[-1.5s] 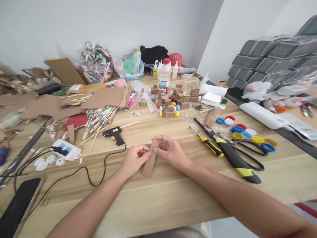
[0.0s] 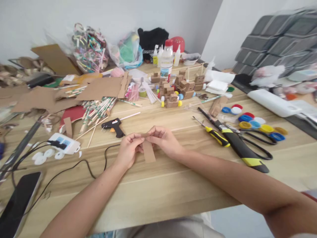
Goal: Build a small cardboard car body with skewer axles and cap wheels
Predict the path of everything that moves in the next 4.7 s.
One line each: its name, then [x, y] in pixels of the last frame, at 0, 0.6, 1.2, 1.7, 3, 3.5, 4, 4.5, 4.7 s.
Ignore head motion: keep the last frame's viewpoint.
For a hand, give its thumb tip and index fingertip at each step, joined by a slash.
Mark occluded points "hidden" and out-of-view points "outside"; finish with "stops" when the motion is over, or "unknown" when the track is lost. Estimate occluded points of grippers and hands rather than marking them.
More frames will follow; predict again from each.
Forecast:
brown cardboard strip: [148, 148] [146, 148] [151, 148] [149, 147] [146, 150] [148, 153] [149, 154] stops
left hand: [149, 140]/[140, 141] [147, 139]/[142, 140] [147, 132]/[142, 139] [148, 136]/[143, 138] [146, 135]/[141, 142] [150, 141]/[141, 143] [147, 144]/[142, 143] stops
right hand: [143, 139]/[149, 138] [142, 140]/[146, 139] [147, 139]/[146, 139] [143, 141]/[146, 137] [146, 141]/[143, 143] [144, 142]/[148, 139] [148, 143]/[149, 138] stops

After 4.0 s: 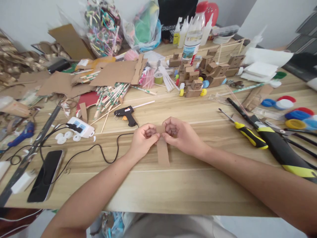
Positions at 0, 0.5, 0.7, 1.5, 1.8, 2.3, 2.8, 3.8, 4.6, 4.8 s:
left hand: [162, 135]/[156, 133] [162, 136]/[157, 134] [162, 137]/[157, 132] [157, 135]/[155, 129] [156, 134]/[155, 129] [165, 133]/[156, 131] [164, 132]/[156, 133] [167, 131]/[158, 138] stops
right hand: [163, 135]/[164, 129] [163, 136]/[165, 131] [163, 135]/[165, 131] [162, 133]/[162, 135] [162, 133]/[157, 137] [164, 134]/[159, 139] [156, 133]/[160, 134] [157, 134]/[162, 134] [159, 132]/[163, 139] [158, 132]/[163, 139]

